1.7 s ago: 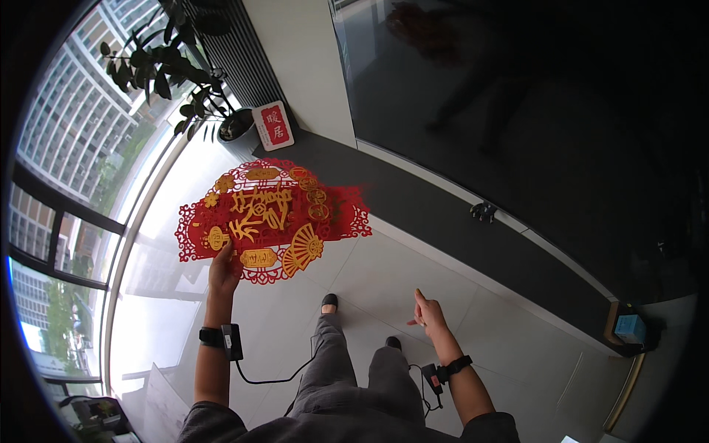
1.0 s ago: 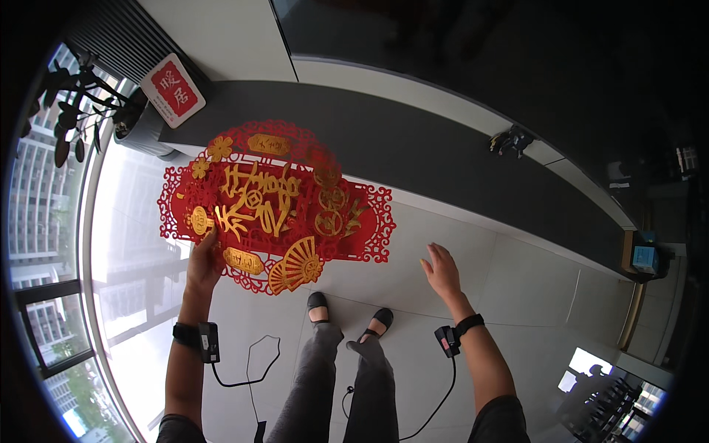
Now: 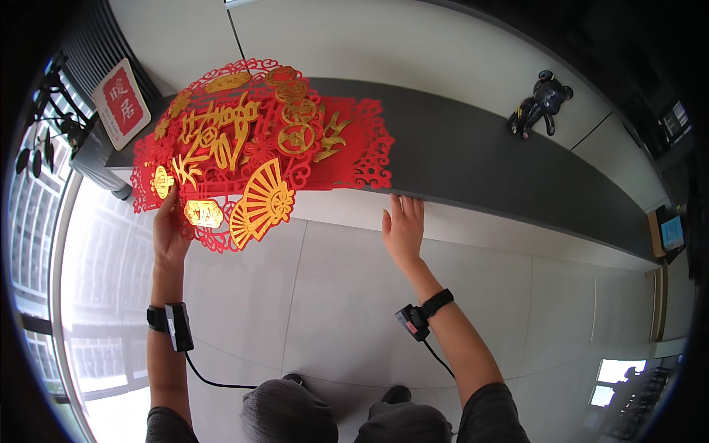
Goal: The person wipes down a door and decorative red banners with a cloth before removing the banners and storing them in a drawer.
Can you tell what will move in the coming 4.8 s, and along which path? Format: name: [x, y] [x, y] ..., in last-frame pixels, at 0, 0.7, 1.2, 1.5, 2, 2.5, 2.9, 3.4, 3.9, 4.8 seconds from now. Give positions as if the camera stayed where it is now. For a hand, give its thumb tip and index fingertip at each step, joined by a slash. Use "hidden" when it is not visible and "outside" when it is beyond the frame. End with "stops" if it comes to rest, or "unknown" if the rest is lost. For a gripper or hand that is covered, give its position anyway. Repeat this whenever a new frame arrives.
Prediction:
round red and gold decoration: [225, 146] [228, 127] [225, 131] [242, 138] [242, 110] [269, 145] [270, 134] [271, 149] [273, 149] [257, 127]
stack of long red banners: [277, 150] [274, 129] [271, 135] [262, 149] [241, 147] [224, 174] [234, 153] [231, 163] [239, 168] [229, 163]
white-fronted cabinet drawer: [371, 210] [346, 205] [320, 222] [301, 198] [294, 226] [350, 193] stops
left hand: [171, 190]/[184, 176] [170, 179]/[183, 163] [166, 180]/[178, 165] [167, 193]/[179, 176] [173, 175]/[183, 164] [195, 194]/[206, 179] [193, 185]/[207, 172] [193, 196]/[203, 184] [192, 204]/[205, 188] [159, 180]/[203, 163]
right hand: [387, 214]/[394, 191] [358, 195]/[369, 179] [333, 212]/[332, 205] [300, 196]/[299, 187] [288, 235]/[280, 220] [360, 185]/[353, 153] [357, 150]/[351, 128] [347, 165]/[340, 137] [362, 185]/[356, 167] [304, 149]/[311, 151]

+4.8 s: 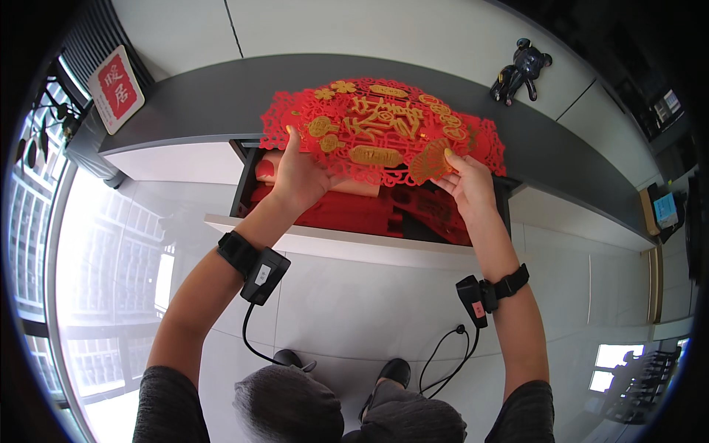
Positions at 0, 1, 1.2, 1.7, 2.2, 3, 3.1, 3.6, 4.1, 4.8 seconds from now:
round red and gold decoration: [383, 127] [446, 58] [440, 83] [437, 91] [437, 91] [437, 91] [437, 91] [437, 91] [441, 85] [430, 84]
stack of long red banners: [382, 138] [379, 141] [378, 155] [393, 152] [412, 155] [425, 162] [423, 162] [417, 165] [405, 181] [405, 181]
left hand: [302, 123]/[337, 133] [316, 141]/[320, 139] [316, 145]/[322, 143] [337, 147]/[342, 148] [365, 153]/[372, 155] [376, 143]/[378, 142] [374, 144]/[375, 143] [370, 158]/[367, 154] [384, 139]/[388, 137] [391, 70]/[390, 68]
right hand: [449, 149]/[445, 154] [494, 70]/[493, 68] [484, 91]/[483, 93] [435, 197]/[445, 155] [469, 178]/[460, 161] [473, 186]/[473, 186] [471, 186]/[470, 185] [469, 119]/[457, 132] [452, 131]/[461, 115] [459, 111]/[453, 101]

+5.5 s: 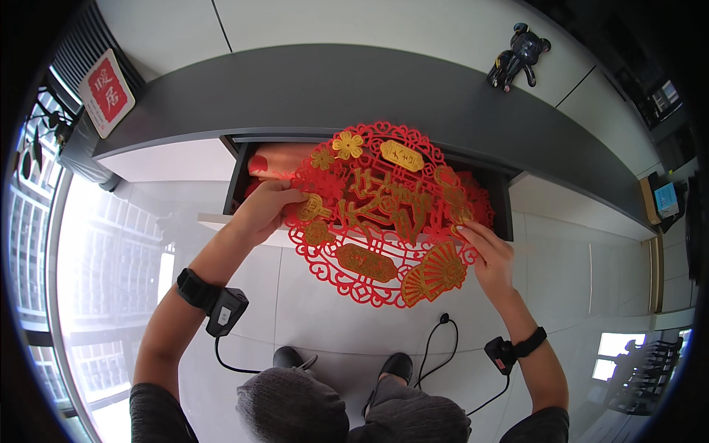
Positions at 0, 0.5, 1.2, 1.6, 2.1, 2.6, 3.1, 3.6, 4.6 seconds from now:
round red and gold decoration: [383, 213] [351, 361] [343, 335] [343, 328] [335, 341] [320, 308] [307, 296] [289, 300] [375, 261]
left hand: [304, 192]/[312, 192] [284, 333]/[293, 330] [319, 327]/[328, 308] [298, 299]/[309, 285] [302, 332]/[306, 313] [283, 326]/[284, 318] [254, 308]/[262, 306] [247, 312]/[256, 302] [257, 305]/[284, 282]
right hand: [475, 245]/[465, 230] [431, 375]/[426, 368] [372, 365]/[373, 364] [397, 371]/[399, 369] [389, 365]/[386, 364] [366, 326]/[383, 310] [351, 328]/[348, 305] [322, 330]/[311, 308] [445, 293]/[438, 276]

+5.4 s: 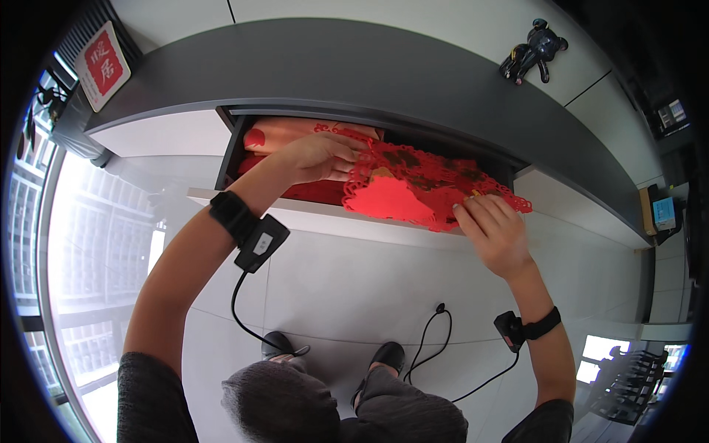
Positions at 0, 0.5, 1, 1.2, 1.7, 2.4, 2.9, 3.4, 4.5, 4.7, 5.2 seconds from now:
round red and gold decoration: [419, 190] [432, 185] [445, 194] [450, 194] [461, 196] [442, 191] [450, 189] [451, 190] [456, 195] [453, 196] [442, 185]
left hand: [360, 153]/[370, 149] [409, 153]/[404, 151] [423, 189]/[415, 176] [419, 191]/[406, 189] [421, 193]/[415, 191] [405, 186]/[395, 188] [416, 198]/[420, 188] [424, 192]/[430, 179] [452, 222]/[442, 200] [449, 196]/[425, 190] [443, 158]/[434, 177]
right hand: [469, 224]/[464, 207] [473, 208]/[472, 200] [473, 201]/[476, 192] [484, 189]/[489, 181] [487, 191]/[483, 189] [476, 196]/[482, 195] [476, 206]/[478, 186] [473, 220]/[479, 195] [464, 220]/[462, 194] [471, 212]/[471, 196] [452, 210]/[462, 188]

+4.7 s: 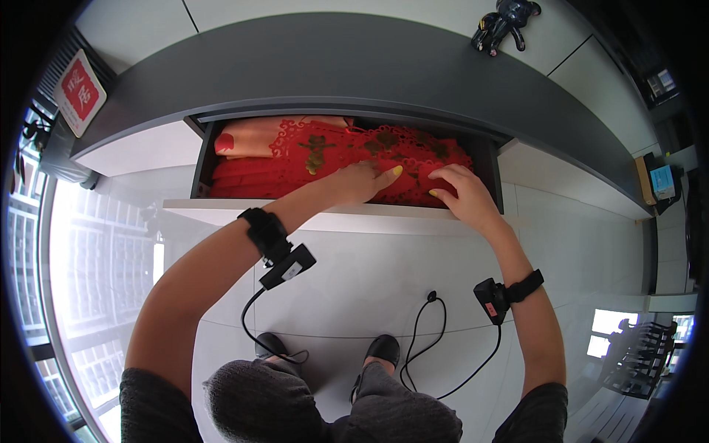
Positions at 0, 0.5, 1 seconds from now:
round red and gold decoration: [410, 177] [397, 166] [403, 159]
left hand: [402, 178]/[380, 174] [391, 136]/[387, 158] [383, 110]/[381, 108]
right hand: [433, 192]/[433, 174] [412, 193]/[423, 166] [462, 153]/[455, 140]

